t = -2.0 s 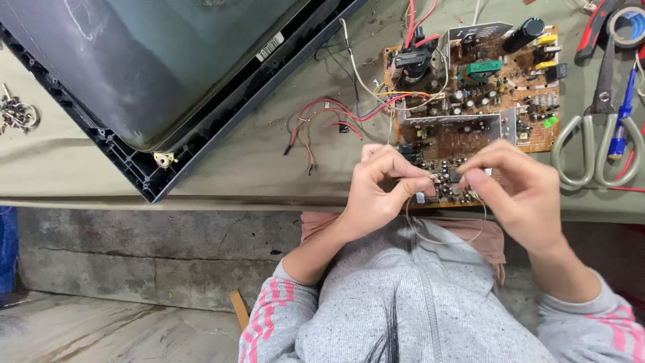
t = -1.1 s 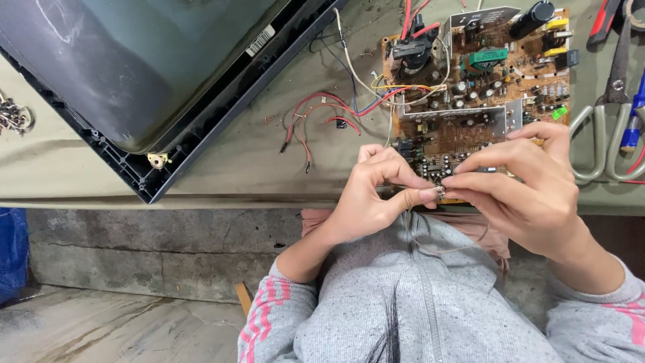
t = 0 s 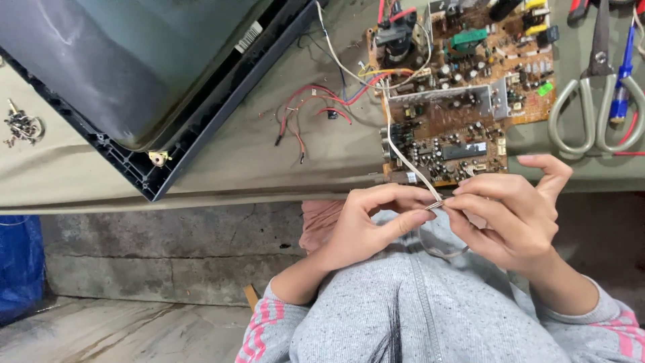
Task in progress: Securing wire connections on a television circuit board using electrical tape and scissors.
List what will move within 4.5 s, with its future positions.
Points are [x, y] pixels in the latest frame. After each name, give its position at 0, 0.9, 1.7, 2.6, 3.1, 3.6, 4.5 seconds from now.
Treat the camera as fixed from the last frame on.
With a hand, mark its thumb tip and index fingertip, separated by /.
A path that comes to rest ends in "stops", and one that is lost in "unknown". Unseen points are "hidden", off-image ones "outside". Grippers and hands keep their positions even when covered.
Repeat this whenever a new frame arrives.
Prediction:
white ribbon cable: [401, 157] [387, 156] stops
grey-white ribbon cable: [447, 256] [436, 248] [433, 246] stops
left hand: [427, 216]/[433, 198] [412, 207]/[419, 185] [414, 206]/[421, 183] [409, 205]/[420, 193] [411, 210]/[421, 194] [409, 202]/[416, 186] [408, 205]/[420, 183]
right hand: [447, 202]/[449, 203] [426, 206]/[430, 203] [429, 199]/[434, 203] [424, 206]/[429, 195] [427, 204]/[428, 200] [413, 204]/[428, 189] [429, 195]/[431, 198]

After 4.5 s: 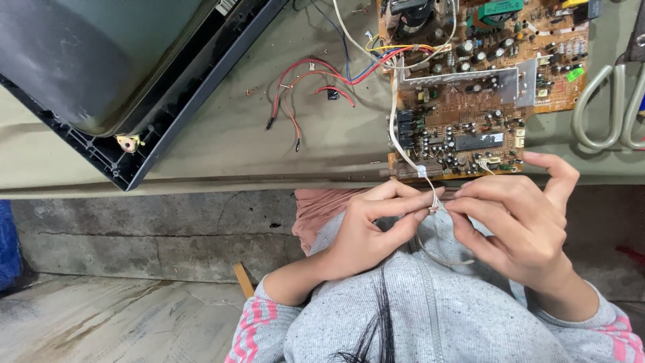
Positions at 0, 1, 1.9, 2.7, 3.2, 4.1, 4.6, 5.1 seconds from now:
white ribbon cable: [400, 151] [399, 153] [404, 153] [410, 139] [394, 132] [396, 141] [411, 139] [394, 143]
grey-white ribbon cable: [447, 264] [449, 263] [448, 264] [472, 251] [464, 251] [455, 256] [464, 248] [465, 248]
left hand: [423, 214]/[439, 191] [422, 215]/[436, 199] [422, 214]/[440, 194] [433, 188]/[467, 180] [448, 176]/[448, 176] [438, 193]/[445, 178] [443, 189]/[460, 183] [447, 178]/[448, 179]
right hand: [449, 204]/[450, 207] [442, 214]/[447, 206] [446, 215]/[450, 205] [461, 185]/[458, 192] [459, 180]/[459, 201] [456, 195]/[459, 185] [451, 178]/[434, 188] [447, 176]/[450, 195]

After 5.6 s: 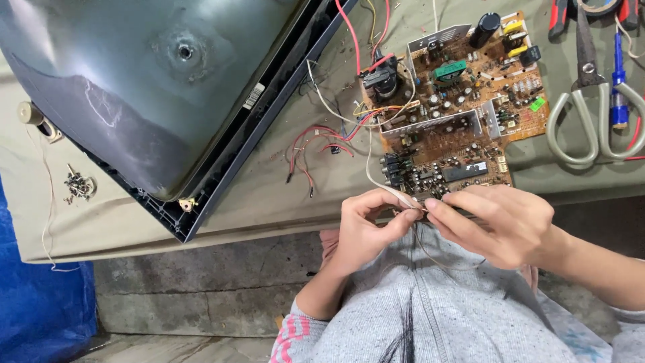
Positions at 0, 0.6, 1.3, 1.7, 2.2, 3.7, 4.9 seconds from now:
grey-white ribbon cable: [453, 268] [444, 264] [445, 265] [437, 268] [435, 270] [438, 265] [444, 264]
left hand: [416, 213]/[411, 212] [415, 213]/[416, 205] [404, 207]/[396, 209] [413, 215]/[410, 216] [414, 222]/[414, 221] [410, 212]/[402, 215] [408, 214]/[407, 202]
right hand: [434, 219]/[432, 205] [432, 207]/[433, 205] [434, 215]/[436, 187] [425, 229]/[420, 213] [434, 236]/[420, 214] [431, 230]/[423, 218] [419, 206]/[420, 204]

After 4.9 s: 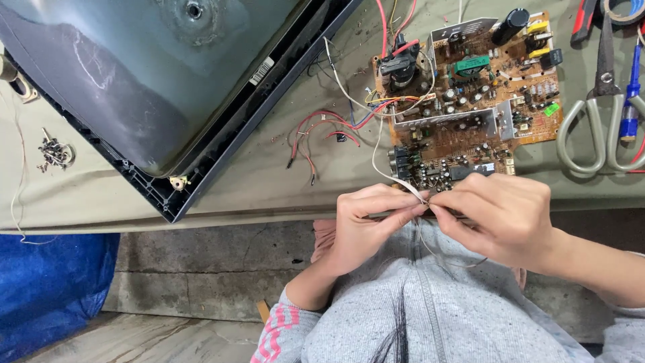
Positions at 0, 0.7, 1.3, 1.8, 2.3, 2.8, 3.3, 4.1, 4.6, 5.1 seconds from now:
grey-white ribbon cable: [457, 265] [454, 270] [457, 269] [446, 269] [447, 261] [444, 264] [446, 272] [448, 266] [445, 273] [449, 267]
left hand: [422, 212]/[422, 199] [421, 218]/[425, 207] [422, 217]/[426, 204] [415, 216]/[422, 202] [417, 219]/[432, 199] [416, 226]/[431, 203] [417, 223]/[427, 197] [415, 217]/[417, 191] stops
right hand: [435, 204]/[436, 202] [434, 210]/[437, 204] [440, 203]/[436, 209] [460, 215]/[456, 201] [439, 217]/[433, 210] [432, 219]/[429, 223] [439, 232]/[435, 216] [441, 198]/[436, 198] [438, 220]/[435, 210] [431, 206]/[440, 201]

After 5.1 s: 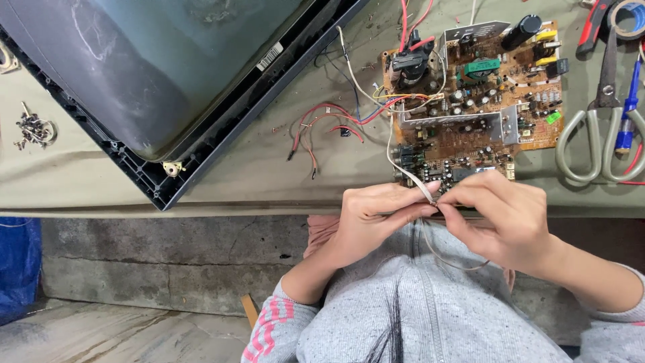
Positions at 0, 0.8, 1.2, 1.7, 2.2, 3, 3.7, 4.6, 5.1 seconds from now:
white ribbon cable: [394, 165] [393, 167] [393, 167] [399, 168] [396, 167] [401, 168] [402, 167] [404, 165] [411, 164]
grey-white ribbon cable: [458, 267] [458, 269] [459, 270] [463, 273] [462, 270] [462, 274] [463, 271] [450, 241] [459, 215]
left hand: [430, 214]/[434, 185] [430, 216]/[438, 185] [430, 219]/[440, 189] [432, 228]/[441, 196] [432, 220]/[436, 194] [432, 226]/[442, 193] [433, 218]/[440, 196] [436, 223]/[441, 181] [442, 209]/[440, 179]
right hand: [442, 205]/[451, 200] [458, 209]/[449, 201] [457, 225]/[444, 211] [445, 218]/[446, 213] [447, 211]/[450, 220] [464, 230]/[448, 219] [447, 208]/[434, 211] [448, 248]/[457, 203] [456, 209]/[437, 226]

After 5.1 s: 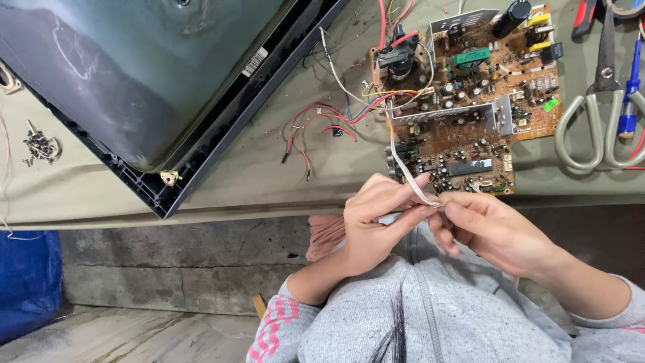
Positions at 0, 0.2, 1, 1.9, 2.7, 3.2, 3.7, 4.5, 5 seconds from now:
white ribbon cable: [399, 163] [402, 166] [401, 169] [398, 172] [397, 170] [395, 171] [391, 172] [366, 169] [367, 166]
grey-white ribbon cable: [450, 214] [447, 215] [454, 235] [442, 231] [438, 234] [438, 234] [443, 234] [428, 229] [456, 262]
left hand: [430, 209]/[425, 179] [432, 220]/[426, 184] [419, 225]/[424, 198] [419, 218]/[426, 193] [416, 221]/[422, 197] [414, 218]/[418, 194] [414, 220]/[415, 190] [400, 204]/[400, 190] [378, 188]/[390, 181]
right hand: [448, 207]/[430, 224] [456, 219]/[452, 228] [444, 238]/[445, 228] [440, 238]/[448, 239] [438, 239]/[446, 240] [436, 236]/[440, 232] [423, 224]/[422, 234] [406, 224]/[401, 228] [459, 203]/[440, 188]

